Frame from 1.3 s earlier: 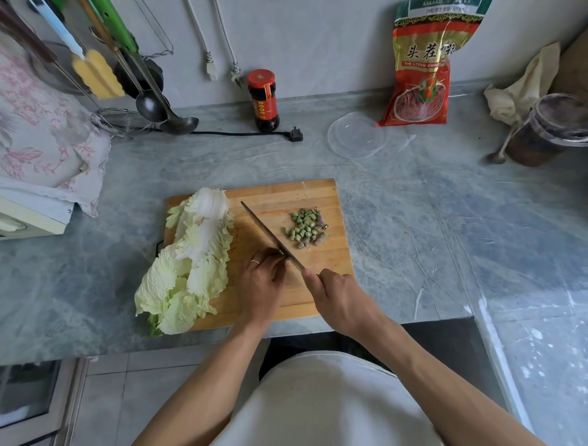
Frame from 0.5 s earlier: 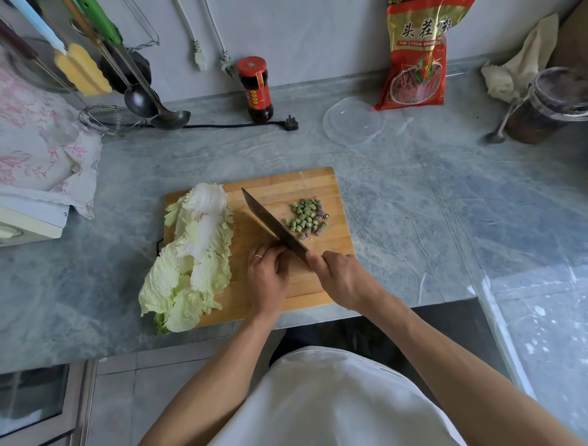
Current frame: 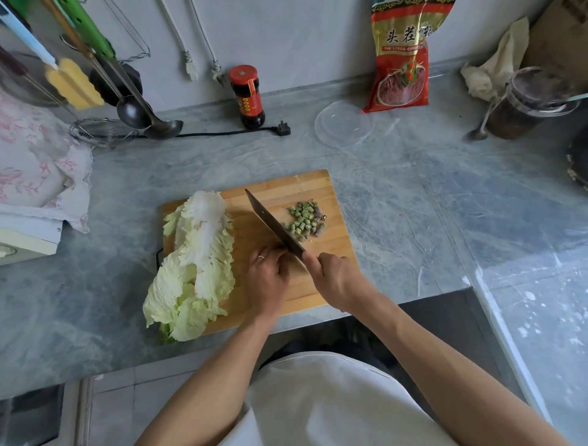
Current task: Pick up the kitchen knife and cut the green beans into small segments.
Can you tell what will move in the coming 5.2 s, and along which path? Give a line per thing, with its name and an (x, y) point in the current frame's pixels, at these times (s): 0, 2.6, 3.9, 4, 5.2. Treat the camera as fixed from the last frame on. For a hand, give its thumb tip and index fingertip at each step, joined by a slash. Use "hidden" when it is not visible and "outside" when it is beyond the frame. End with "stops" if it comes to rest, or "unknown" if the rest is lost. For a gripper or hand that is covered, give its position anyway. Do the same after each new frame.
cleaver with wooden handle: (279, 230) (268, 227) (273, 237) stops
right hand: (304, 252)/(319, 278) (286, 251)/(298, 277) (296, 263)/(308, 292) (295, 264)/(310, 291) (298, 261)/(314, 288)

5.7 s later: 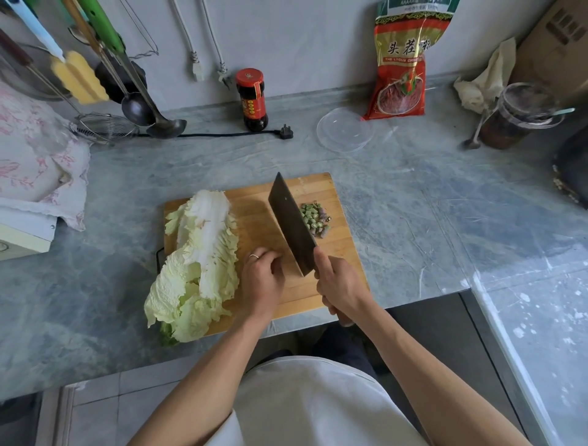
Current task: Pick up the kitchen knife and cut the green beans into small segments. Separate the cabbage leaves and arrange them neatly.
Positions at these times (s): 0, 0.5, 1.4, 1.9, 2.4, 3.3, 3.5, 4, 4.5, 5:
cleaver with wooden handle: (296, 230) (282, 240) (276, 225) (310, 217) (308, 231) (325, 201) (340, 185) (318, 201) (285, 197) (361, 198)
pile of chopped green beans: (315, 219) (315, 219) (315, 219) (315, 219) (326, 211) (320, 220) (316, 223) (317, 226) (306, 225) (306, 225)
left hand: (276, 260)/(283, 254) (277, 257)/(277, 257) (274, 257)/(281, 258) (265, 246)/(272, 237) (262, 245)/(266, 240) (319, 207)/(311, 197) (316, 209)/(309, 199) (312, 212)/(309, 198) (249, 231)/(252, 224) (290, 239)/(294, 235)
right hand: (315, 246)/(318, 279) (306, 260)/(316, 287) (296, 244)/(302, 275) (339, 234)/(339, 268) (339, 238)/(339, 271) (344, 218)/(352, 251) (359, 202)/(362, 236) (340, 222)/(355, 250) (308, 216)/(321, 247) (360, 233)/(373, 238)

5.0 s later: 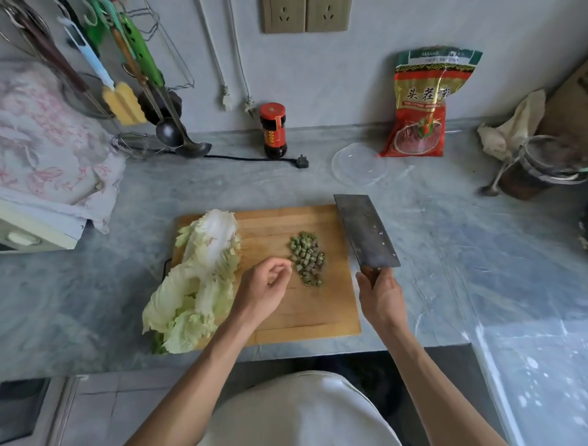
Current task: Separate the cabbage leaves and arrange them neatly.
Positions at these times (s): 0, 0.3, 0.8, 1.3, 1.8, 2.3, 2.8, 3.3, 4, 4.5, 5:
cleaver with wooden handle: (367, 235) (378, 243) stops
bunch of napa cabbage leaves: (198, 280) (198, 280) (198, 280) (211, 280) (184, 261) (195, 269) (192, 268) (185, 271) (174, 276) stops
left hand: (288, 268)/(293, 264) (318, 278)/(322, 276) (235, 282)/(240, 281) (185, 294)/(173, 286) (138, 258)/(142, 248) (175, 247)/(168, 237) (164, 260)/(161, 248) (152, 248)/(153, 249) (144, 272)/(143, 261) (158, 291)/(161, 266) (153, 284)/(133, 289)
right hand: (360, 271)/(372, 278) (369, 280)/(381, 283) (311, 270)/(317, 271) (214, 236)/(227, 211) (223, 241)/(232, 239) (238, 250)/(241, 249) (208, 256)/(205, 229) (192, 264)/(183, 237) (174, 268)/(180, 253) (203, 265)/(210, 266) (231, 253)/(237, 232)

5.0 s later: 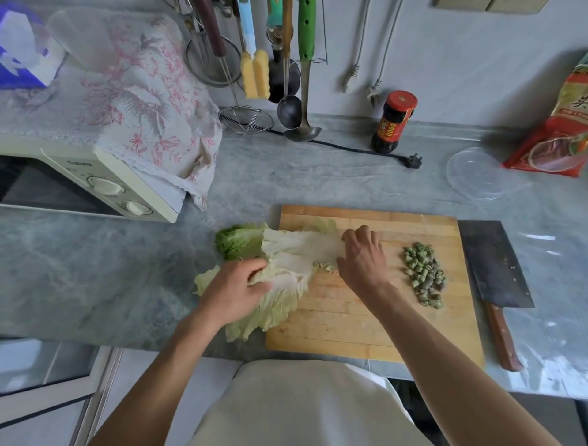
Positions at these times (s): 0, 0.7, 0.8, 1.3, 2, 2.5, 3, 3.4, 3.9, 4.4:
bunch of napa cabbage leaves: (280, 271) (283, 268) (291, 273) (297, 275) (292, 274) (295, 274) (303, 274) (330, 207) (341, 226) (343, 217)
left hand: (270, 282)/(255, 286) (288, 254)/(287, 245) (300, 262)/(308, 245) (314, 244)/(327, 240) (301, 252)/(292, 242) (302, 256)/(294, 245) (308, 255)/(304, 241) (314, 238)/(311, 235) (332, 251)/(315, 238) (323, 263)/(317, 248)
right hand: (339, 256)/(346, 233) (346, 268)/(341, 261) (353, 266)/(346, 265) (339, 275)/(347, 267) (357, 268)/(361, 259) (358, 259)/(358, 263) (368, 267)/(363, 275) (365, 270)/(367, 268) (341, 276)/(344, 270) (357, 267)/(356, 268)

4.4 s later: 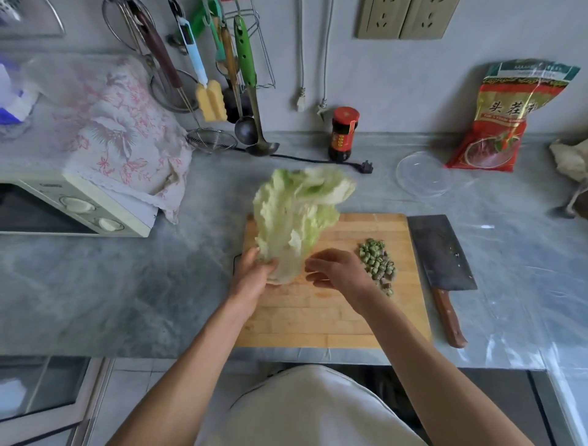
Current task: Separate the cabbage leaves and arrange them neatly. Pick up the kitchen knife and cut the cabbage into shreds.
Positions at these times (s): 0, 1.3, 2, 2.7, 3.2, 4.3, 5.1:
cleaver with wooden handle: (442, 258) (448, 260) (356, 232) (309, 238) (314, 247) (294, 241) (292, 277)
bunch of napa cabbage leaves: (294, 219) (313, 242) (294, 244) (273, 261) (283, 265) (276, 264) (274, 260)
left hand: (279, 261)/(274, 249) (410, 274)/(409, 272) (269, 256)/(251, 252) (279, 299)/(273, 290) (251, 243)/(248, 240) (239, 225)/(239, 219) (279, 300)/(271, 282)
right hand: (306, 261)/(307, 263) (437, 303)/(454, 302) (362, 269)/(377, 294) (314, 279)/(327, 303) (329, 287)/(349, 311) (308, 277)/(330, 303) (317, 302)/(326, 337)

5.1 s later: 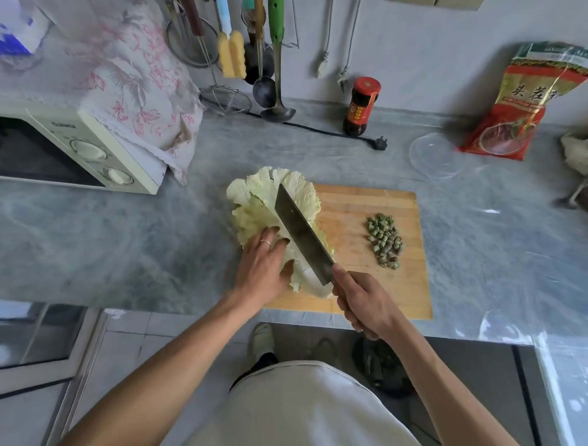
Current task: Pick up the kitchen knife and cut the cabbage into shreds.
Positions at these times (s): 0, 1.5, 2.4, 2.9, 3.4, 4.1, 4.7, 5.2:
cleaver with wooden handle: (307, 240) (325, 265) (319, 262) (305, 247) (308, 245) (306, 238) (297, 231) (290, 224)
left hand: (289, 264)/(281, 247) (328, 290)/(295, 258) (305, 271)/(276, 225) (304, 271)/(277, 223) (307, 269)/(270, 208) (305, 270)/(267, 215) stops
right hand: (333, 263)/(338, 298) (352, 293)/(360, 315) (345, 286)/(357, 314) (328, 273)/(338, 296) (332, 273)/(346, 301) (332, 261)/(343, 292) (318, 257)/(326, 282) (309, 248)/(318, 274)

